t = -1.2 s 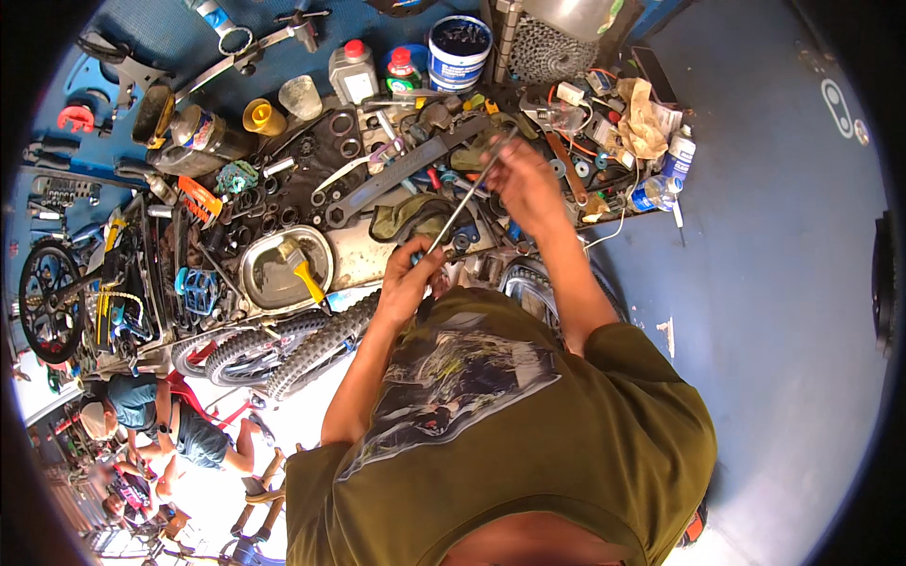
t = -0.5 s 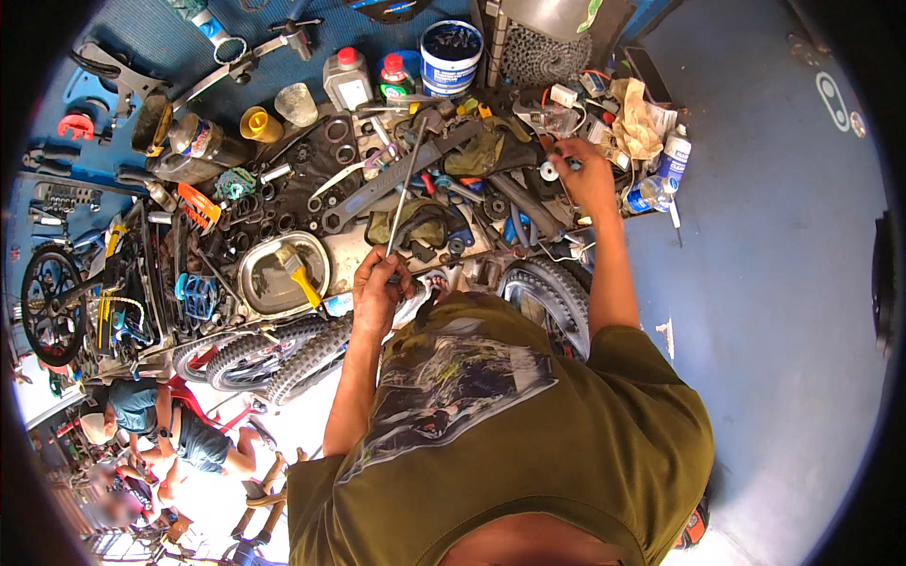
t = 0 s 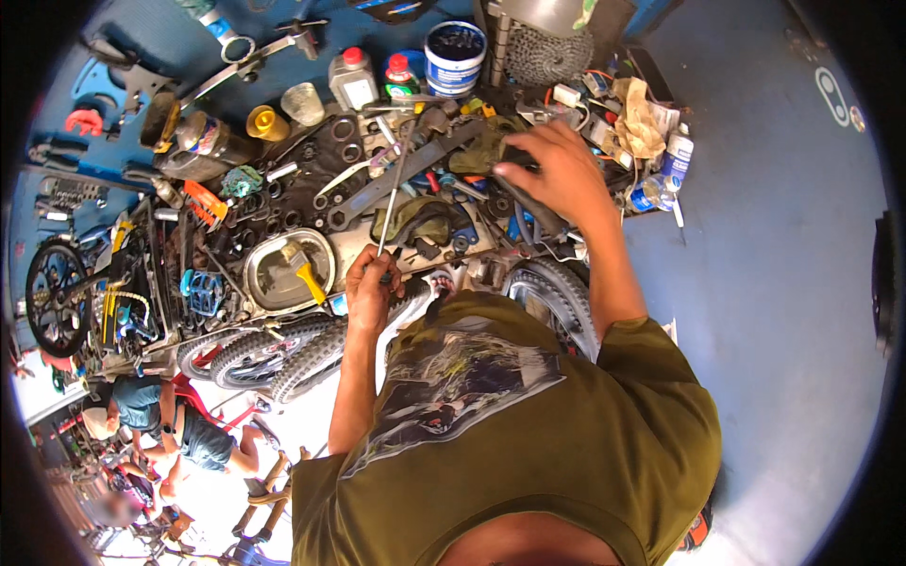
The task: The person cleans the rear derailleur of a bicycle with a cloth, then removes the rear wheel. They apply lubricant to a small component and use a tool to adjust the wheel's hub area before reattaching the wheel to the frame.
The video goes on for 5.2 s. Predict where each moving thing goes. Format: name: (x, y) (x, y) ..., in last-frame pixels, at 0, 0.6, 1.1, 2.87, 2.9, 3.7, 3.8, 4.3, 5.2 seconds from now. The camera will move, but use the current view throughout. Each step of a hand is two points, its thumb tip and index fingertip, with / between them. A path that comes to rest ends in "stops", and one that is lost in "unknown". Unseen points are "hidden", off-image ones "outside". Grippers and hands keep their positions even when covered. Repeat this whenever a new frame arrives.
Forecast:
long threaded metal rod with blue end cap: (392, 204) hidden hidden (344, 529) (344, 529) (337, 520) (337, 522) (340, 525) (321, 485)
small blue bearing press ring: hidden hidden hidden (296, 542) (295, 543) (313, 546) (313, 547) (319, 549) (332, 554)
left hand: (383, 256)/(385, 267) (487, 203)/(463, 189) (628, 405)/(621, 377) (287, 538)/(280, 521) (287, 539)/(279, 521) (297, 531)/(294, 516) (295, 529)/(298, 521) (323, 515)/(332, 504) (318, 536)/(320, 512)
right hand: (504, 173)/(515, 149) (419, 323)/(397, 302) (418, 382)/(399, 367) (359, 535)/(364, 527) (359, 535)/(364, 527) (345, 523)/(348, 510) (338, 523)/(341, 509) (300, 519)/(300, 511) (303, 425)/(315, 426)

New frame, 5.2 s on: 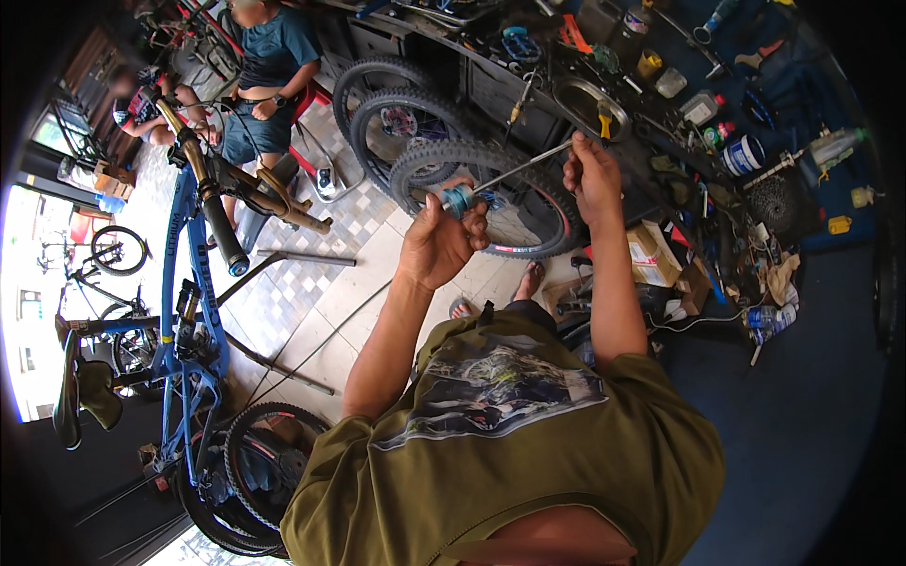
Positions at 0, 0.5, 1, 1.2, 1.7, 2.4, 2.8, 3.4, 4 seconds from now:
long threaded metal rod with blue end cap: (514, 171) (500, 179) (502, 217) (474, 229) (395, 225) (358, 261) (305, 274) hidden hidden
small blue bearing press ring: (463, 197) (444, 206) (453, 243) hidden hidden hidden hidden hidden hidden
knobby-tire bicycle wheel with blue hub: (486, 201) (486, 201) (486, 201) (486, 201) (486, 201) (480, 228) (458, 259) (382, 234) (324, 112)
left hand: (418, 193)/(466, 183) (409, 200)/(448, 193) (467, 232)/(464, 237) (441, 236)/(441, 241) (373, 245)/(373, 253) (324, 280)/(324, 287) (279, 297)/(280, 303) (280, 268)/(280, 272) (297, 254)/(300, 261)
right hand: (578, 133)/(573, 148) (567, 146)/(562, 159) (546, 183)/(544, 193) (525, 196)/(525, 204) (503, 175)/(496, 189) (519, 220)/(503, 217) (468, 232)/(474, 218) (414, 195)/(419, 171) unknown

